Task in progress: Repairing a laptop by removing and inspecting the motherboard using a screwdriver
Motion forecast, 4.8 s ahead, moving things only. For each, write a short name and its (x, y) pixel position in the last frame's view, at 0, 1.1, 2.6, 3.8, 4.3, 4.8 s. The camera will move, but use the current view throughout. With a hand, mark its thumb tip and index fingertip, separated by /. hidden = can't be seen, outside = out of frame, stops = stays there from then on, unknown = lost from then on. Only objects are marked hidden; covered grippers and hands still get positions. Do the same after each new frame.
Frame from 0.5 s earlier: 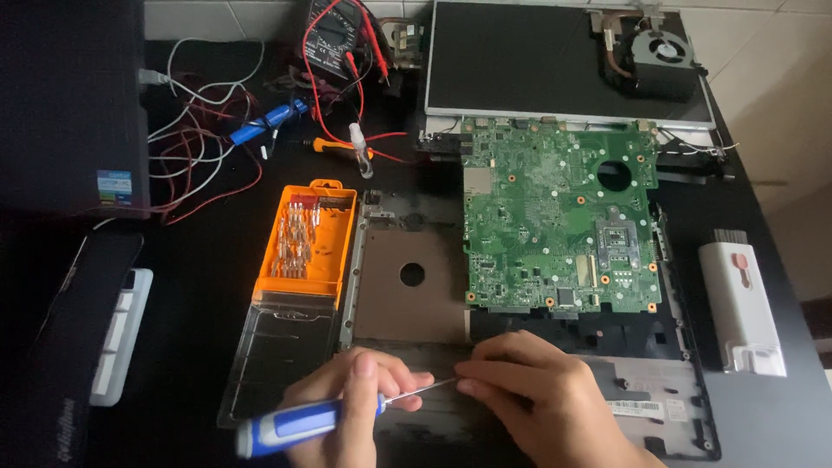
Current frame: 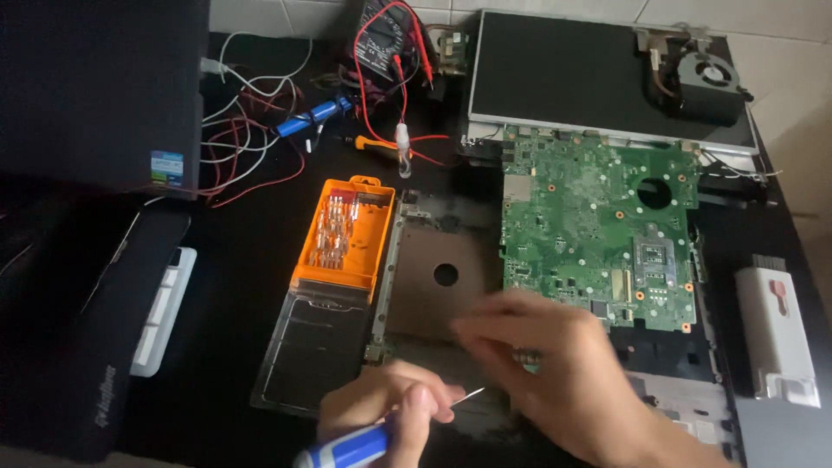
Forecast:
blue and white screwdriver: (368, 443) (358, 438) (434, 435) (411, 437) (415, 442) (356, 434)
left hand: (421, 382)/(449, 419) (405, 377)/(437, 409) (463, 458)/(484, 425) (447, 457)/(458, 424) (433, 431)/(458, 423) (395, 416)/(423, 414)
right hand: (467, 343)/(451, 332) (376, 295)/(347, 277) (501, 416)/(496, 373) (358, 342)/(361, 338) (322, 325)/(312, 325) (434, 303)/(419, 284)

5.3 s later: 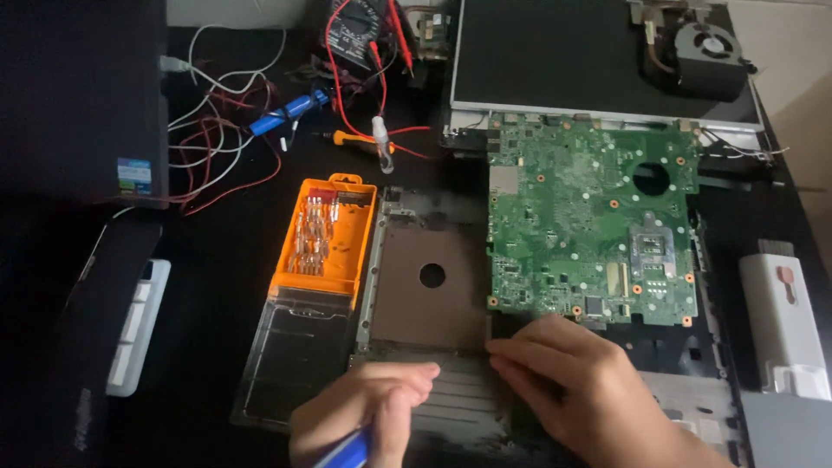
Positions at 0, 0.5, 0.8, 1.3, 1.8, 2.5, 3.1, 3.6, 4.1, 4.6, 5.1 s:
blue and white screwdriver: (355, 446) (376, 440) (370, 444) (389, 454) (373, 456) (381, 467) (380, 467) (374, 455) (435, 284) (449, 294) (389, 302)
green laptop motherboard: (593, 218) (593, 218) (593, 218) (593, 218) (593, 218) (593, 218) (593, 218) (593, 218) (603, 223) (627, 235) (698, 205)
left hand: (395, 385)/(424, 418) (419, 379)/(438, 401) (413, 387)/(434, 416) (428, 429)/(442, 440) (413, 423)/(442, 423) (420, 444)/(439, 455) (418, 451)/(434, 460) (368, 406)/(445, 450) (483, 256)/(497, 237) (504, 264)/(521, 249) (439, 272)/(436, 284)
right hand: (498, 366)/(488, 349) (497, 361)/(488, 349) (490, 370)/(485, 348) (483, 379)/(475, 366) (488, 344)/(464, 329) (300, 339)/(296, 343) (379, 334)/(361, 307) (719, 237)/(717, 218) (682, 262)/(699, 223) (719, 238)/(704, 235) (817, 223)/(801, 225)

